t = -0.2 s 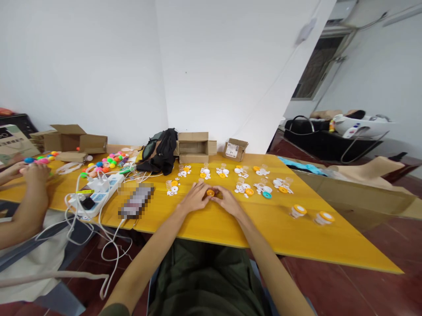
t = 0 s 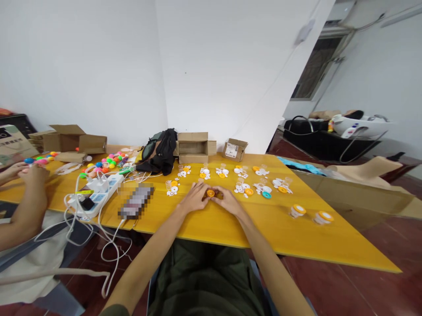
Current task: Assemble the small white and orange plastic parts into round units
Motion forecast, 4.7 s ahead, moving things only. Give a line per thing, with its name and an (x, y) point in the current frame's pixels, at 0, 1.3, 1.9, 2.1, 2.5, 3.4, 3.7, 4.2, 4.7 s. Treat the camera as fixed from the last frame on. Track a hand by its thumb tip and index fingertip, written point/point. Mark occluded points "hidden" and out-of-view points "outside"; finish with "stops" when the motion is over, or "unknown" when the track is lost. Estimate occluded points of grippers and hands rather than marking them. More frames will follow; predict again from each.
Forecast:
left hand: (208, 198)/(213, 193) (210, 198)/(213, 193) (210, 197)/(213, 193) (210, 197)/(213, 194) (210, 197)/(213, 194) (201, 191)/(208, 186) (202, 191)/(207, 190) (192, 183)/(197, 181) (196, 186)/(197, 187)
right hand: (209, 198)/(207, 192) (208, 197)/(208, 193) (210, 196)/(209, 193) (210, 196)/(210, 194) (210, 196)/(211, 193) (210, 193)/(210, 189) (210, 193)/(208, 189) (207, 191)/(203, 188) (204, 191)/(200, 189)

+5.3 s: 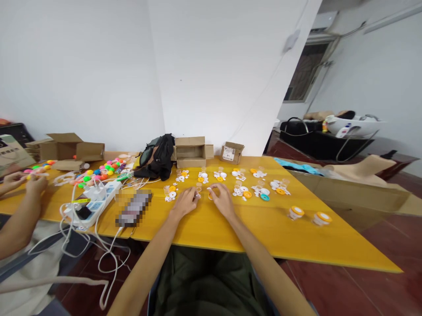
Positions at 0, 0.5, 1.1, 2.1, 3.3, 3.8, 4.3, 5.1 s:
small white plastic disc: (209, 189) (211, 187) (206, 193) (206, 195) (211, 188) (218, 185) (211, 191) (206, 190)
small white plastic stem piece: (196, 195) (203, 191) (203, 193) (204, 194) (200, 191) (197, 192) (200, 188) (204, 190)
left hand: (196, 197)/(198, 198) (205, 192)/(204, 195) (207, 194)/(203, 191) (204, 195)/(204, 193) (203, 194)/(203, 192) (197, 194)/(197, 195) (203, 188)/(201, 188) (209, 192)/(205, 189)
right hand: (209, 189)/(208, 191) (210, 187)/(207, 185) (207, 192)/(202, 191) (205, 196)/(203, 198) (211, 188)/(210, 189) (219, 184)/(219, 185) (209, 191)/(208, 190) (207, 191)/(209, 192)

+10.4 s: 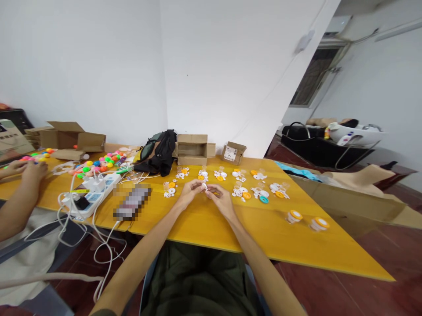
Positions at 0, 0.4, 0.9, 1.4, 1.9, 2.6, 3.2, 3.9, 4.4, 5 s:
small white plastic disc: (204, 187) (204, 186) (204, 187) (207, 188) (219, 182) (212, 190) hidden hidden hidden hidden
left hand: (207, 188)/(205, 185) (208, 189)/(205, 185) (208, 189)/(205, 185) (209, 190)/(209, 186) (213, 198)/(213, 188) (212, 197)/(213, 191) (211, 197)/(212, 196) stops
right hand: (205, 191)/(204, 189) (207, 190)/(206, 188) (207, 190)/(205, 188) (207, 188)/(208, 189) (218, 183)/(216, 177) (210, 191)/(207, 190) (210, 190)/(205, 192) stops

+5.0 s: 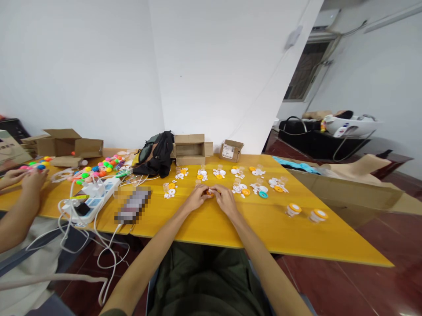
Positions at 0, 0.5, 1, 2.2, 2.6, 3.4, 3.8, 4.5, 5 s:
left hand: (211, 196)/(211, 197) (211, 196)/(211, 197) (211, 195)/(211, 196) (209, 193)/(207, 186) (209, 194)/(206, 189) (210, 194)/(209, 189) (210, 195)/(209, 191) (209, 192)/(206, 188) (210, 190)/(208, 188)

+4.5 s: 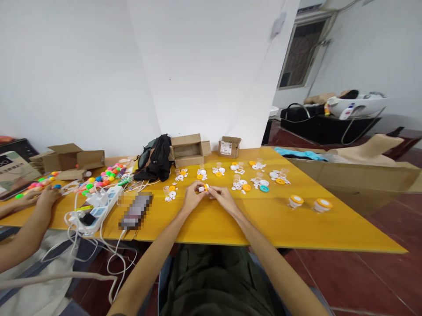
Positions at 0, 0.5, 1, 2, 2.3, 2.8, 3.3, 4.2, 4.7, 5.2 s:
orange round plastic cap: (206, 188) (208, 187) (208, 187) (209, 189) (211, 190) (217, 183) (214, 186) (209, 186) stops
small white plastic disc: (202, 189) (203, 189) (203, 189) (205, 190) (206, 190) (213, 182) (210, 183) (206, 185) stops
left hand: (209, 192)/(207, 188) (210, 190)/(208, 187) (208, 190)/(208, 188) (209, 191)/(211, 187) (209, 192)/(214, 189) (206, 191)/(202, 177) (201, 184)/(199, 182) (207, 186)/(203, 184) stops
right hand: (207, 189)/(204, 192) (207, 188)/(206, 187) (208, 187)/(206, 188) (209, 187)/(209, 188) (210, 186)/(210, 191) (216, 179)/(217, 185) (214, 181)/(213, 181) (205, 190)/(206, 184) stops

